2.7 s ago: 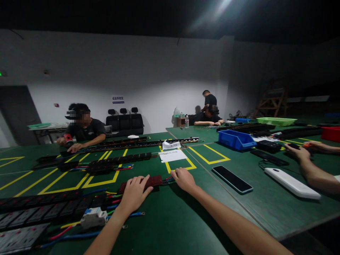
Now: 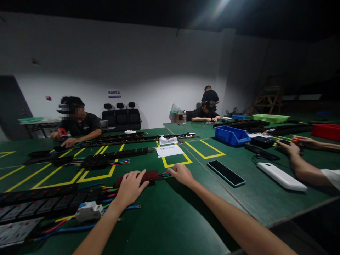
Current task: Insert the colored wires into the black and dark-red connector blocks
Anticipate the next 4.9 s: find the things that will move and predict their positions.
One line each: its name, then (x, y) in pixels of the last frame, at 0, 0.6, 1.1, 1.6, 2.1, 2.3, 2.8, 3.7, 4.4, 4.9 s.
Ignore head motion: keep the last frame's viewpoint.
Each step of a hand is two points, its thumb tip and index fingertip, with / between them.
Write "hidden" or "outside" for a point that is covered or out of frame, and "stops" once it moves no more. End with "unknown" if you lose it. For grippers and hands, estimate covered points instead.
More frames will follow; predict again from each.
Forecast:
right hand: (169, 169)/(175, 175) (169, 169)/(175, 175) (169, 169)/(175, 173) (170, 167)/(178, 173) (170, 175)/(174, 176) (170, 177)/(174, 175) (171, 173)/(174, 173) (170, 170)/(171, 167) (170, 172)/(169, 167) (170, 173)/(172, 169)

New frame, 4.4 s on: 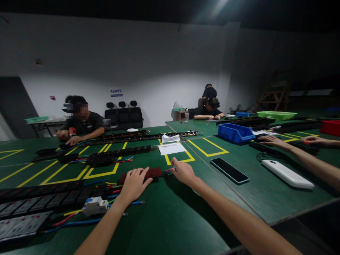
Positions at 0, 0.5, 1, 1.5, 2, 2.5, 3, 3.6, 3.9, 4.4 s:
right hand: (173, 169)/(172, 164) (173, 170)/(175, 166) (173, 166)/(180, 171) (172, 167)/(174, 166) (174, 168)/(179, 168) (174, 165)/(179, 165) (173, 167)/(175, 168) (173, 166)/(175, 165) (175, 164)/(175, 164) (175, 169)/(174, 173)

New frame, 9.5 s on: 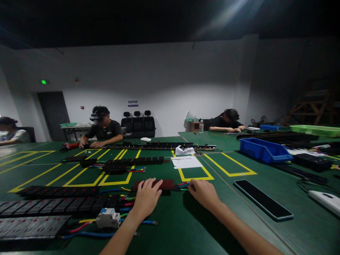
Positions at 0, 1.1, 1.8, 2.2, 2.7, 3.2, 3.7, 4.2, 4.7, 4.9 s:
dark-red connector block with colored wires: (153, 186) (142, 176) (103, 178) stops
black connector block with colored wires: (116, 168) (116, 168) (118, 166) (118, 166) (136, 158) (150, 179) (148, 191) stops
left hand: (159, 190)/(162, 180) (156, 185)/(157, 175) (126, 170)/(125, 166) (126, 168)/(129, 165) (141, 164)/(143, 157) (164, 186)/(168, 172) (165, 197)/(165, 183) stops
right hand: (191, 185)/(193, 189) (194, 181)/(195, 185) (195, 180)/(196, 185) (195, 180)/(197, 186) (195, 178)/(195, 182) (195, 174)/(193, 181) (187, 188)/(187, 190) (186, 191)/(186, 190) stops

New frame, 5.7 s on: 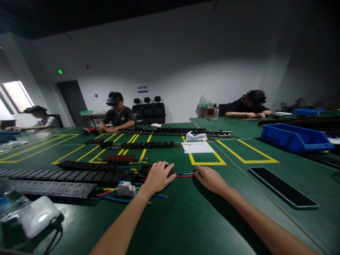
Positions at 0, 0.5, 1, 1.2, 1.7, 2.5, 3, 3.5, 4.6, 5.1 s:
left hand: (176, 175)/(174, 165) (176, 174)/(174, 165) (176, 174)/(174, 165) (176, 174)/(174, 164) (176, 174)/(174, 165) (176, 174)/(174, 164) (176, 174)/(174, 164) (176, 174)/(174, 164) (175, 175)/(174, 162) (176, 173)/(174, 158)
right hand: (195, 173)/(194, 172) (196, 173)/(194, 172) (196, 172)/(195, 172) (195, 172)/(195, 172) (196, 173)/(195, 172) (196, 171)/(199, 172) (197, 163)/(196, 167) (208, 154)/(201, 156) (196, 165)/(200, 174) (203, 154)/(196, 162)

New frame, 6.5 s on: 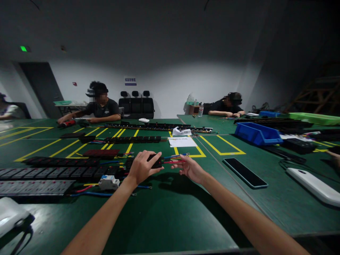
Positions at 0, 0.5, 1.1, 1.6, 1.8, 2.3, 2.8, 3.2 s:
right hand: (178, 155)/(172, 158) (178, 156)/(170, 160) (177, 160)/(168, 163) stops

